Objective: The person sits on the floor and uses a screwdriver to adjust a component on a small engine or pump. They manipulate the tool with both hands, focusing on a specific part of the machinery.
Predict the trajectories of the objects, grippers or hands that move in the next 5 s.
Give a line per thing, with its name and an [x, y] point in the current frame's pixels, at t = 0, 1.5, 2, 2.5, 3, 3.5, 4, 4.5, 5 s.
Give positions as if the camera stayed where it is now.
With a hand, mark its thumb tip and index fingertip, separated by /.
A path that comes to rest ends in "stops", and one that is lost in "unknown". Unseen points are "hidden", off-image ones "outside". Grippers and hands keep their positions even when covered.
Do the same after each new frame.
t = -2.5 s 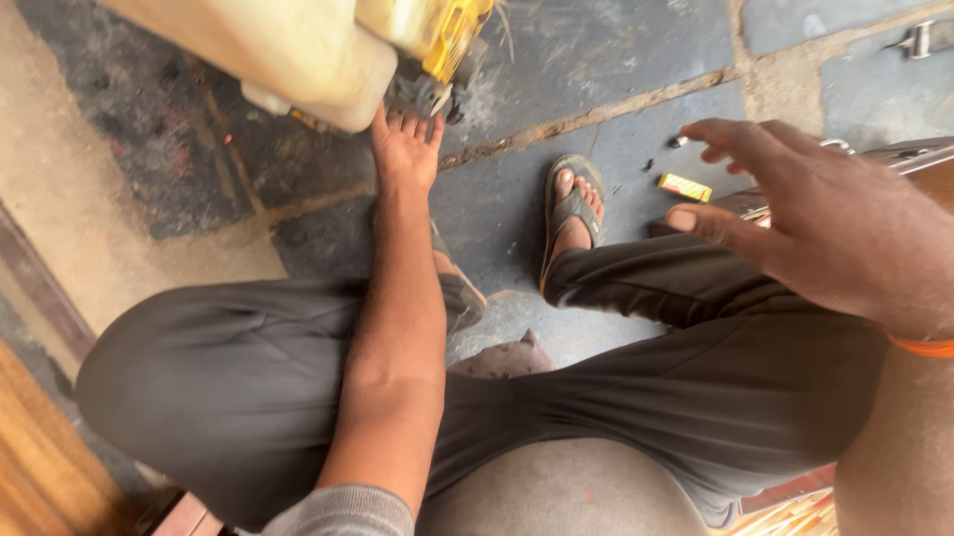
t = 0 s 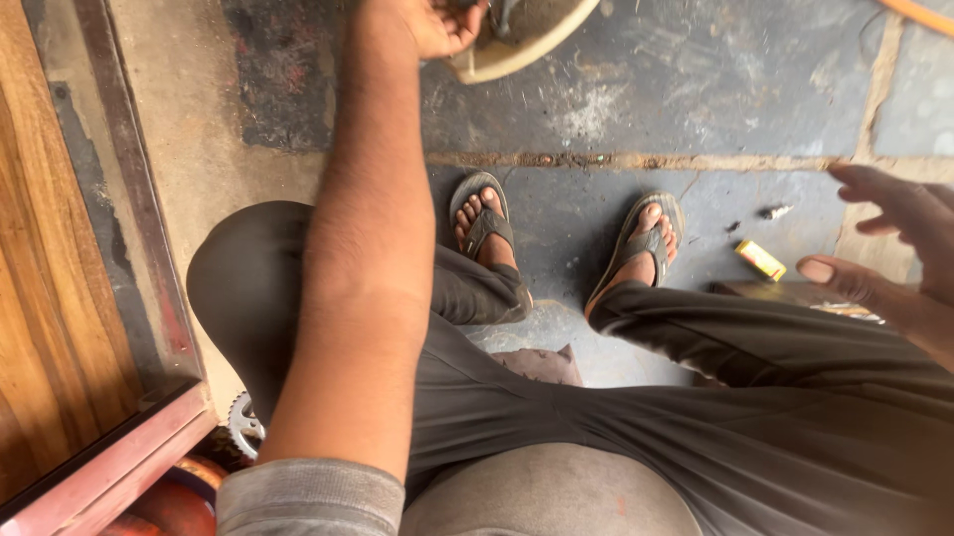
backpack sprayer with cream tank and yellow engine: [514, 27] [519, 23] [513, 34] [522, 25] outside outside outside [616, 46] [597, 44]
left hand: outside [558, 93]/[497, 56] [551, 92]/[491, 70] [548, 87]/[491, 62] [542, 61]/[489, 48] [549, 17]/[523, 23] [564, 22]/[515, 44] [584, 5]/[585, 69] outside/[541, 0]
right hand: [792, 277]/[841, 169] [803, 263]/[848, 179] [805, 268]/[848, 175] [782, 260]/[814, 176] [754, 18]/[665, 36] outside [683, 49]/[653, 52] [687, 63]/[678, 78] outside/[674, 13]

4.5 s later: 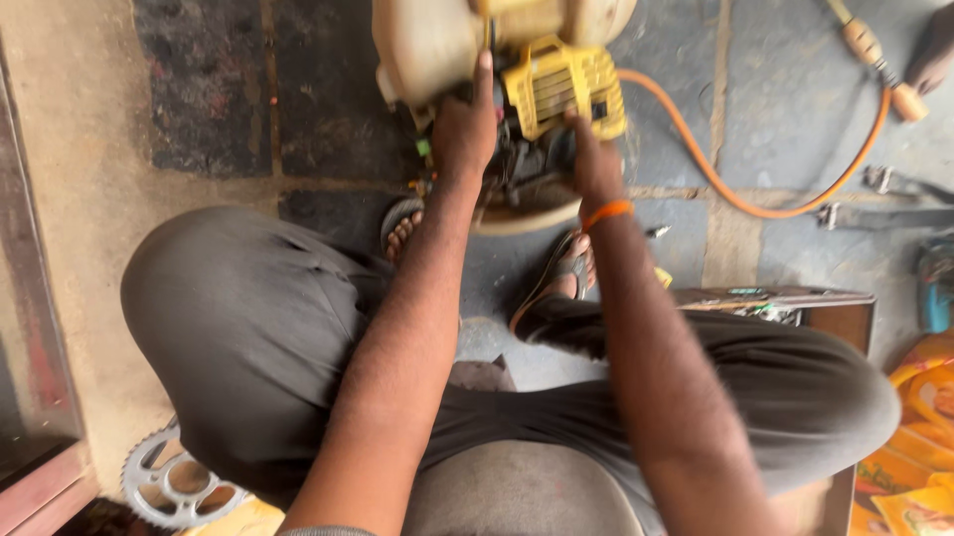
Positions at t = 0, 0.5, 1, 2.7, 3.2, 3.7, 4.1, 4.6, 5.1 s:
long yellow screwdriver shaft: hidden hidden hidden hidden hidden hidden [465, 205] [391, 218] [405, 279]
green screwdriver handle: hidden hidden hidden hidden hidden hidden [528, 335] [660, 324] [598, 353]
left hand: [486, 57]/[490, 113] [468, 14]/[449, 57] [335, 69]/[289, 80] unknown
right hand: [571, 107]/[566, 123] [544, 29]/[557, 73] [803, 187]/[788, 165] [657, 308]/[657, 302] [668, 320]/[680, 322] [865, 361]/[851, 339] [551, 359]/[531, 337] [630, 334]/[630, 294] [574, 370]/[564, 327]

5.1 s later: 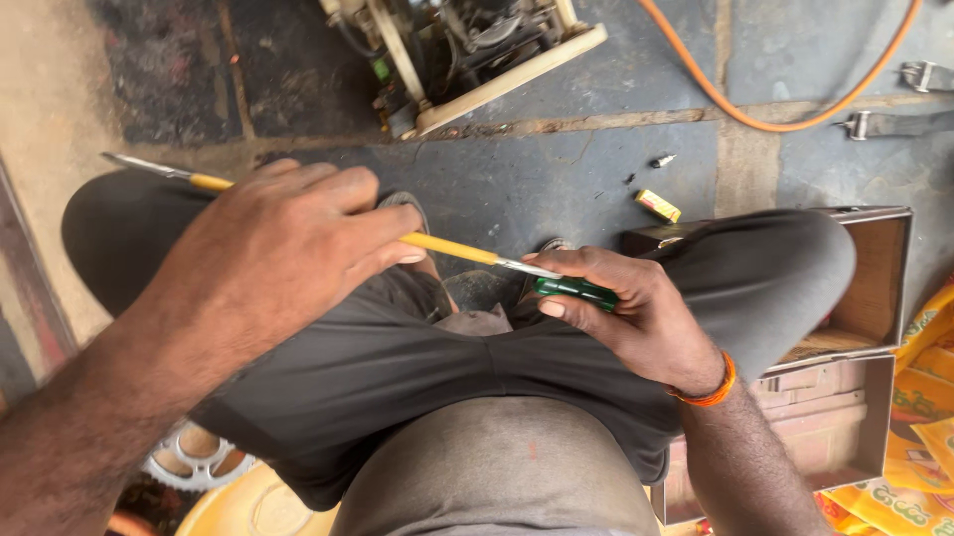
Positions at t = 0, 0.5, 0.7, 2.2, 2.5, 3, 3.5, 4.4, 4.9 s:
long yellow screwdriver shaft: [328, 219] [320, 222] [327, 230] [481, 98] [478, 100] [475, 105] [466, 100] [460, 83] [468, 91]
green screwdriver handle: [578, 292] [581, 307] [579, 304] [541, 192] [536, 191] [525, 194] [511, 200] [500, 182] [516, 199]
left hand: [404, 271]/[397, 228] [399, 283]/[401, 240] [388, 277]/[394, 237] [448, 40]/[460, 46] [443, 43]/[457, 48] [451, 47]/[466, 66] [447, 47]/[464, 72] [442, 29]/[462, 55] [449, 32]/[470, 51]
right hand: [552, 314]/[537, 265] [559, 334]/[538, 287] [553, 327]/[535, 285] [526, 179]/[514, 172] [521, 179]/[508, 172] [503, 184]/[518, 165] [503, 174]/[486, 162] [487, 173]/[499, 148] [513, 170]/[500, 180]

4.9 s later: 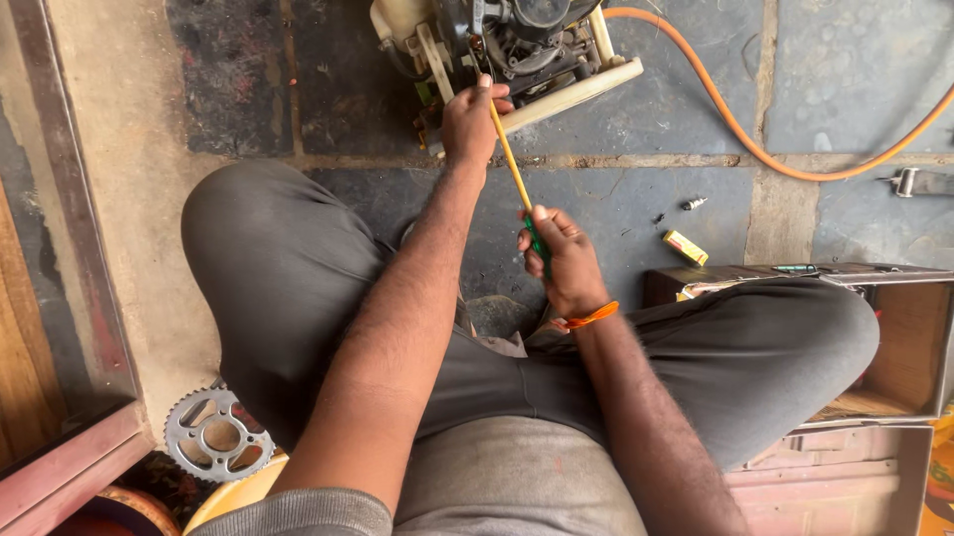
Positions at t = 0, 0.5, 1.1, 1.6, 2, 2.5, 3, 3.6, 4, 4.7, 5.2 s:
left hand: [488, 73]/[507, 91] [517, 131]/[528, 147] [508, 126]/[530, 137] [507, 129]/[525, 139] [519, 128]/[519, 145] [503, 120]/[531, 132] [502, 122]/[519, 136] [510, 128]/[528, 141] [517, 132]/[516, 151] [504, 125]/[514, 146] [508, 126]/[529, 134]
right hand: [537, 211]/[524, 218] [549, 208]/[547, 210] [539, 216]/[524, 226] [554, 210]/[531, 221] [522, 211]/[547, 199] [543, 203]/[525, 215] [529, 212]/[522, 216] [549, 209]/[529, 220] [526, 214]/[544, 215] [543, 199]/[526, 208] [541, 205]/[527, 209]

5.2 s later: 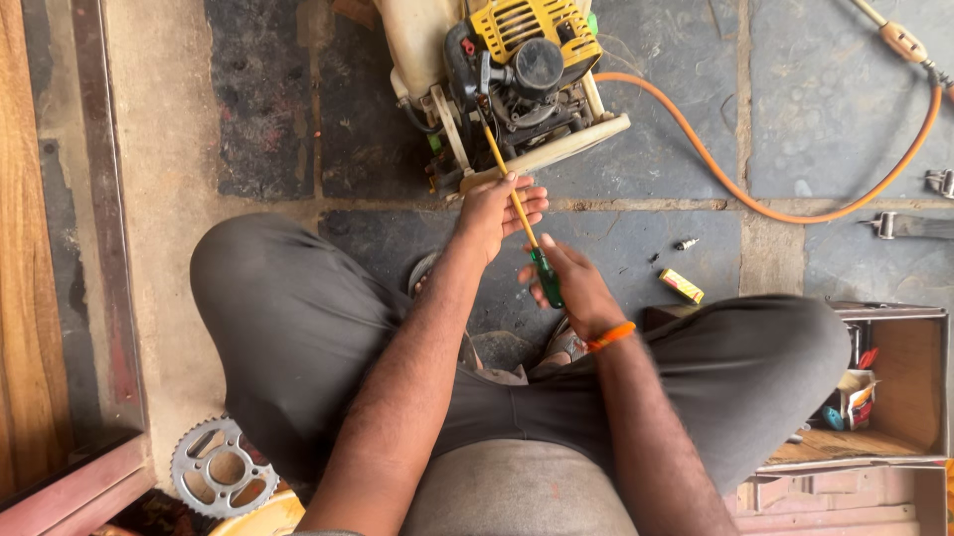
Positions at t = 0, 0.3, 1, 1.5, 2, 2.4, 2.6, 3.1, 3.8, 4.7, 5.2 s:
long yellow screwdriver shaft: [505, 173] [505, 177] [532, 172] [529, 165] [530, 161] [527, 164] [531, 161] [527, 166] [515, 156] [516, 148] [523, 159]
green screwdriver handle: [547, 278] [538, 257] [580, 256] [579, 244] [576, 239] [572, 246] [577, 241] [578, 268] [549, 236] [551, 228] [571, 257]
left hand: [511, 175]/[530, 183] [499, 168]/[503, 181] [490, 112]/[430, 70] [476, 117]/[431, 73] [481, 114]/[432, 74] [486, 110]/[435, 72] [487, 107]/[433, 72] [482, 107]/[433, 55] [466, 39]/[447, 19] [459, 29]/[461, 27] [497, 143]/[486, 156]
right hand: [542, 245]/[529, 250] [520, 253]/[537, 244] [562, 246]/[567, 243] [565, 232]/[561, 236] [565, 227]/[559, 231] [564, 229]/[548, 233] [558, 227]/[565, 220] [570, 236]/[550, 230] [536, 243]/[548, 217] [539, 227]/[551, 201] [565, 227]/[550, 227]

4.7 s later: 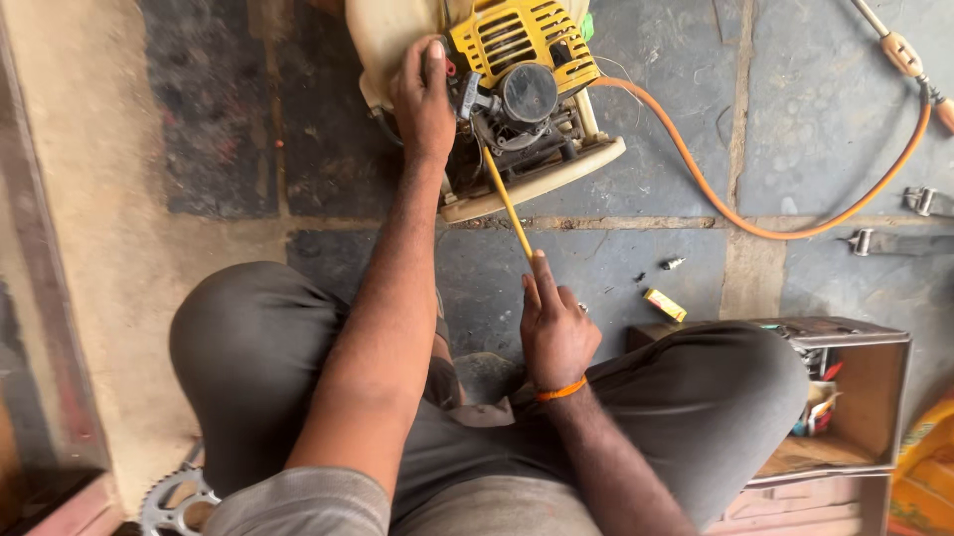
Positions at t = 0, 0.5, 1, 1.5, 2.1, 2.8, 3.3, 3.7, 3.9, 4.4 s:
long yellow screwdriver shaft: [502, 191] [510, 202] stops
green screwdriver handle: [538, 280] [558, 306] [539, 292] [542, 294] [542, 292] [549, 285] [541, 310] [541, 314] [544, 314] [547, 308]
left hand: [438, 49]/[440, 40] [481, 181]/[468, 190] [519, 218]/[521, 242] [518, 215]/[529, 234] [505, 212]/[522, 221] [517, 209]/[524, 222] [510, 208]/[518, 218] [507, 209]/[515, 219] [507, 212]/[517, 222] [511, 207]/[523, 219]
right hand: [525, 277]/[539, 250] [553, 277]/[536, 273] [528, 284]/[552, 270] [534, 294]/[547, 288] [523, 282]/[528, 285] [527, 269]/[537, 281] [540, 285]/[532, 288] [540, 288]/[533, 293] [543, 288]/[534, 293] [544, 284]/[534, 285]

